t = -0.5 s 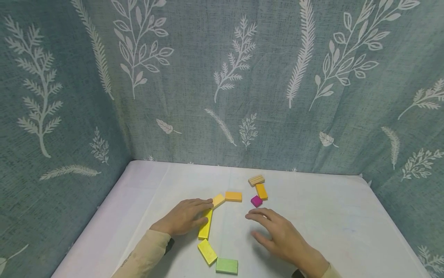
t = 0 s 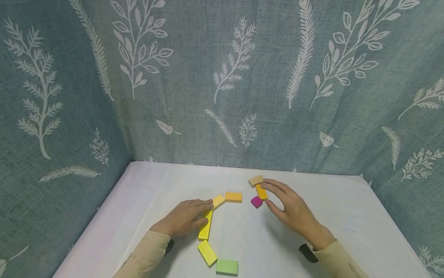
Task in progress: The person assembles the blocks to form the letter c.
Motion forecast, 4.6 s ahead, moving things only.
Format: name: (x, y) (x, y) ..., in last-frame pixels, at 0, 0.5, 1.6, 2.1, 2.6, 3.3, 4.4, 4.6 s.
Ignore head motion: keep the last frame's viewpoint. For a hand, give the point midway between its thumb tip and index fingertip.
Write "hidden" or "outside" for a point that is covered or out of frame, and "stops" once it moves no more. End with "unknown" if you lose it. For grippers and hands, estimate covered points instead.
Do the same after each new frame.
natural wood-grain block: (256, 181) (256, 181) (256, 181) (255, 182) (258, 180) (267, 181) (272, 169) (273, 169)
right hand: (257, 194) (262, 177) (252, 177) (248, 180) (252, 180) (261, 181) (265, 170) (266, 170)

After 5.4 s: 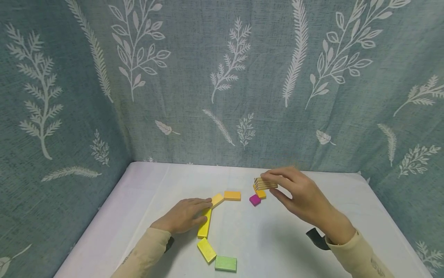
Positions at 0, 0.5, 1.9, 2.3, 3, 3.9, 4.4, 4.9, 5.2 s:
natural wood-grain block: (266, 183) (261, 204) (248, 252) (248, 258) (246, 262) (248, 258) stops
right hand: (261, 185) (255, 205) (245, 248) (243, 255) (240, 258) (242, 243) (245, 217) (251, 202) (251, 198)

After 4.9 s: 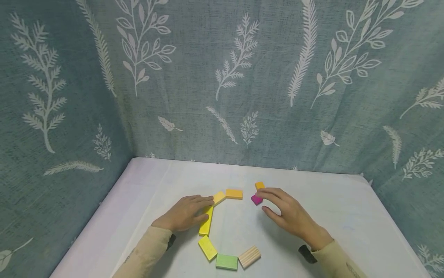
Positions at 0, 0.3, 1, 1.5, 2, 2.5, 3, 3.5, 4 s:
small magenta cube: (257, 199) (257, 199) (257, 199) (256, 200) (255, 201) (258, 201) (266, 203) (267, 213) (267, 231)
right hand: (254, 201) (254, 197) (249, 196) (248, 199) (247, 201) (249, 202) (256, 204) (258, 214) (258, 231)

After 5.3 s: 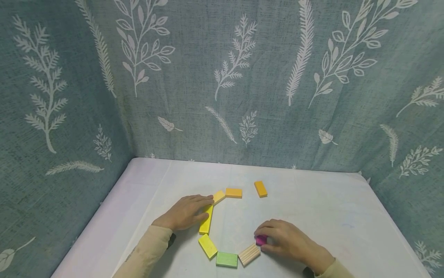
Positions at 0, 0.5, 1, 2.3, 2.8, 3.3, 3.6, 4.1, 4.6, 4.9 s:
right hand: (251, 241) (251, 242) (252, 241) (270, 176) (261, 169) (253, 177) (252, 181) stops

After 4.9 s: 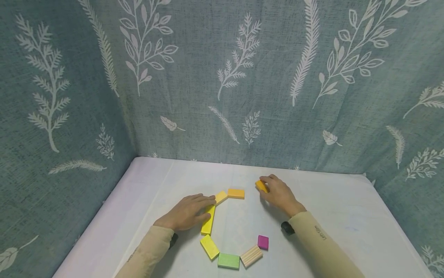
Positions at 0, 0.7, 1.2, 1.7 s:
orange rectangular block: (262, 187) (255, 197) stops
right hand: (253, 185) (246, 195) stops

